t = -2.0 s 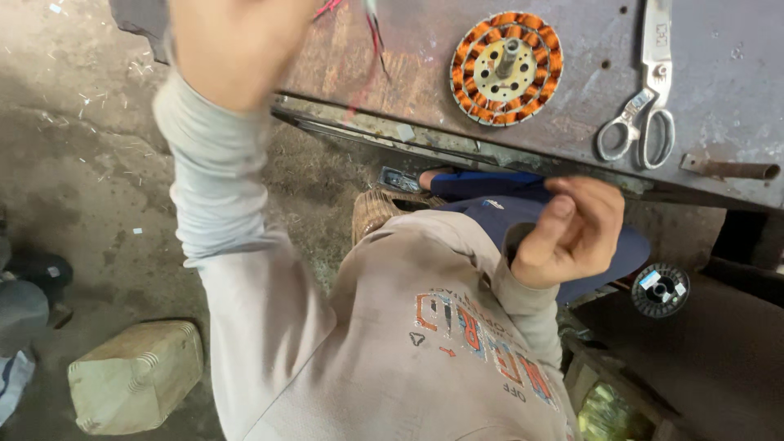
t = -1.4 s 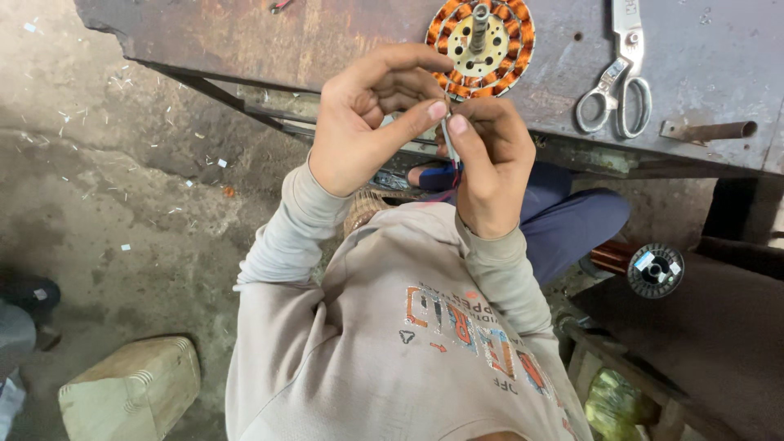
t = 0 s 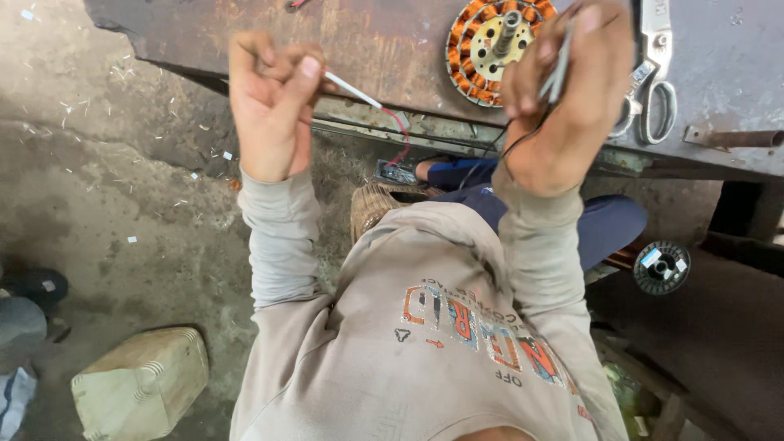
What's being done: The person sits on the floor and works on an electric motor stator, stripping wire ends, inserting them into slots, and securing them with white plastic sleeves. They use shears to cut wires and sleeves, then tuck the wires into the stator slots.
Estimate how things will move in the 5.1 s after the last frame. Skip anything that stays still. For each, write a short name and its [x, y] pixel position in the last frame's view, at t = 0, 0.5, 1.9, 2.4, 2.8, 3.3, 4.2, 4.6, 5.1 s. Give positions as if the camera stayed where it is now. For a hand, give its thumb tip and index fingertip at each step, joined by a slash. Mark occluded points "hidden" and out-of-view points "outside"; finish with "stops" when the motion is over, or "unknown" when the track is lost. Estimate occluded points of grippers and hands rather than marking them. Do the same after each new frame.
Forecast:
red wire with white sleeve: [379, 107] [345, 156] hidden hidden [528, 162] [571, 175] [556, 175] [551, 162] hidden
black wire pair with white sleeves: [539, 123] hidden [445, 16] stops
left hand: [313, 70]/[273, 58] [297, 112]/[266, 99] [454, 116]/[452, 100] [486, 109]/[493, 95] [478, 125]/[481, 109] [483, 122]/[492, 104] [492, 97]/[486, 93] [494, 95]/[492, 90] [498, 119]/[497, 107]

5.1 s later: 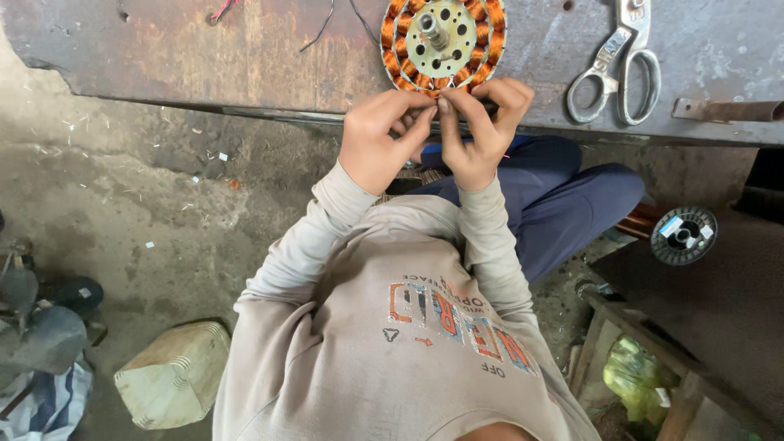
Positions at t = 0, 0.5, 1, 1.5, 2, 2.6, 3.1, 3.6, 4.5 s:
left hand: [432, 116]/[429, 103] [432, 103]/[436, 88] [427, 96]/[433, 77] [430, 125]/[427, 114] [432, 111]/[431, 98] [438, 123]/[437, 110] [440, 122]/[437, 109] [436, 118]/[435, 102] [435, 116]/[435, 103]
right hand: [440, 102]/[447, 93] [440, 110]/[448, 95] [442, 107]/[443, 96] [441, 104]/[445, 98] [445, 111]/[450, 102] [449, 116]/[455, 103] stops

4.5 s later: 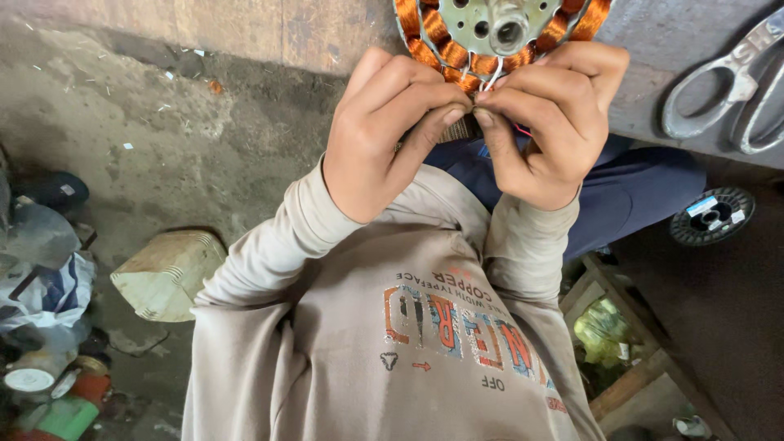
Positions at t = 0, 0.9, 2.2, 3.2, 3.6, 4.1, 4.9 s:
large metal shears: [741, 74] [727, 89] [492, 209] [526, 239] [506, 238] [481, 246] [720, 208]
red wire with white sleeve: [521, 129] [504, 108] [496, 129] [518, 145] [500, 150] [479, 163] [458, 180]
left hand: [458, 112]/[460, 95] [455, 119]/[455, 100] [455, 127]/[453, 112] [458, 117]/[462, 95] [452, 127]/[456, 108] [437, 138]/[434, 115] [448, 149]/[445, 124]
right hand: [474, 108]/[489, 97] [732, 97]/[782, 110] [459, 255]/[496, 242] [470, 236]/[514, 239] [462, 239]/[510, 240] [465, 233]/[503, 243] [600, 184]/[636, 173]

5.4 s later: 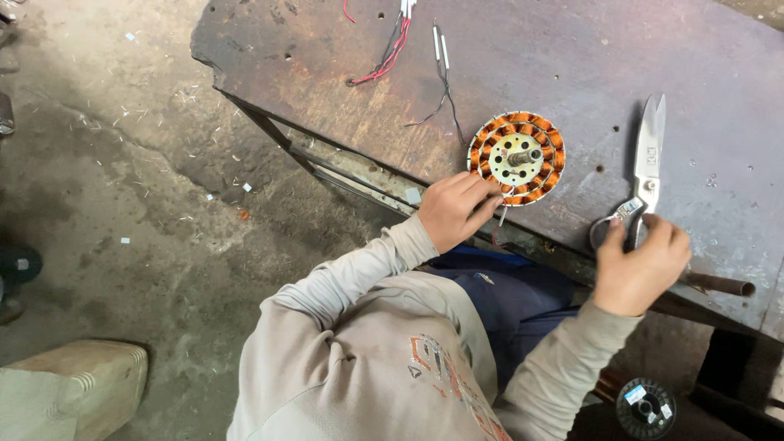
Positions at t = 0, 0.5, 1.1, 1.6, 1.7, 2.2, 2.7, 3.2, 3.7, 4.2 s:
red wire with white sleeve: [501, 224] [513, 210] [539, 227] [545, 224] [543, 223] [533, 220] [515, 204] [513, 204] [515, 204] [537, 215]
left hand: [498, 203]/[493, 193] [503, 200]/[500, 191] [497, 208]/[515, 195] [492, 199]/[507, 193] stops
right hand: [617, 229]/[641, 226] [507, 216]/[520, 210] [528, 218]/[536, 215] [529, 219]/[538, 213] [529, 220]/[537, 212] [523, 217]/[529, 208] [520, 207]/[525, 209] [521, 209]/[527, 213] [524, 205]/[530, 221] [528, 211]/[535, 209]

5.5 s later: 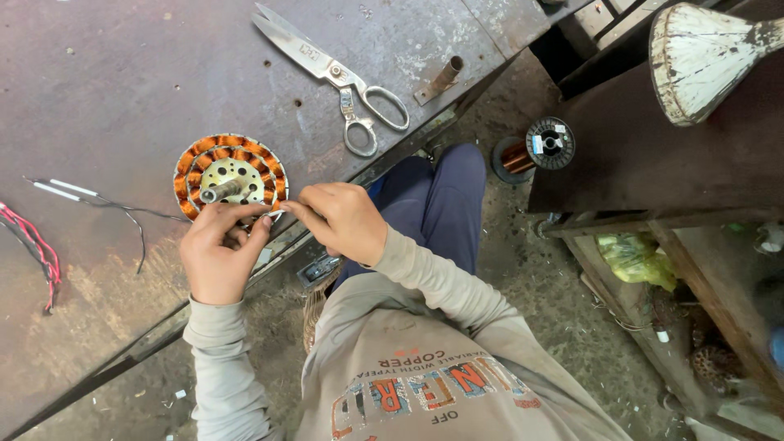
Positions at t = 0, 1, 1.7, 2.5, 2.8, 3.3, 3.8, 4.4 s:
copper-wound motor stator: [230, 184] [230, 175] [238, 178] [233, 178] [230, 179] [236, 169] [242, 163] [251, 158]
red wire with white sleeve: [279, 213] [290, 219] [272, 238] [274, 239] [267, 235] [272, 217] [270, 193] [280, 160]
left hand: [265, 222]/[259, 208] [254, 215]/[250, 193] [252, 217]/[251, 197] [252, 208]/[240, 201] [232, 210]/[221, 200] [255, 238]/[251, 215] [264, 217]/[259, 208] [250, 209]/[236, 208]
right hand: [286, 207]/[307, 211] [339, 203]/[328, 193] [305, 237]/[286, 226] [302, 244]/[276, 219] [262, 201]/[252, 189] [261, 172]/[263, 164] [290, 137]/[287, 140] [310, 115]/[310, 125]

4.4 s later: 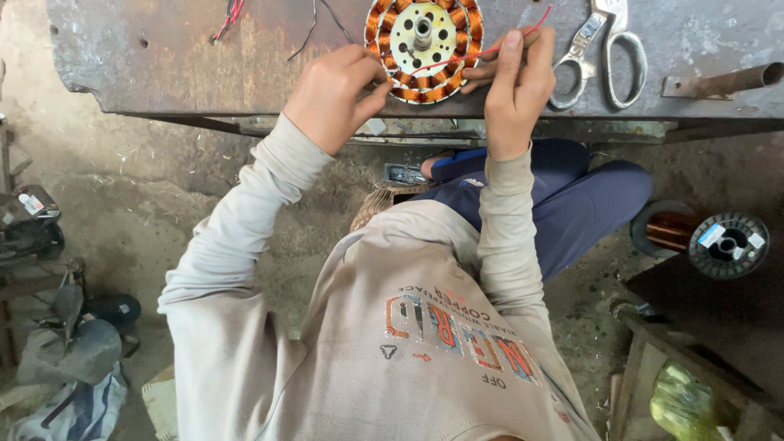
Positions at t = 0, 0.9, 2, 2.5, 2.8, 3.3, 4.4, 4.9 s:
red wire with white sleeve: [448, 62] [449, 51] [443, 48] [446, 43] [437, 46] [436, 40] [421, 35] [429, 28]
left hand: [387, 89]/[377, 79] [392, 83]/[376, 68] [381, 81]/[388, 64] [390, 71]/[388, 66] [377, 76]/[373, 65] [386, 72]/[381, 65] [392, 51]/[376, 46] [399, 51]/[386, 36]
right hand: [515, 37]/[505, 48] [506, 36]/[499, 51] [482, 40]/[486, 57] [480, 38]/[484, 53] [475, 39]/[477, 47] [465, 37]/[474, 51] [471, 33]/[472, 1] [471, 37]/[473, 2]

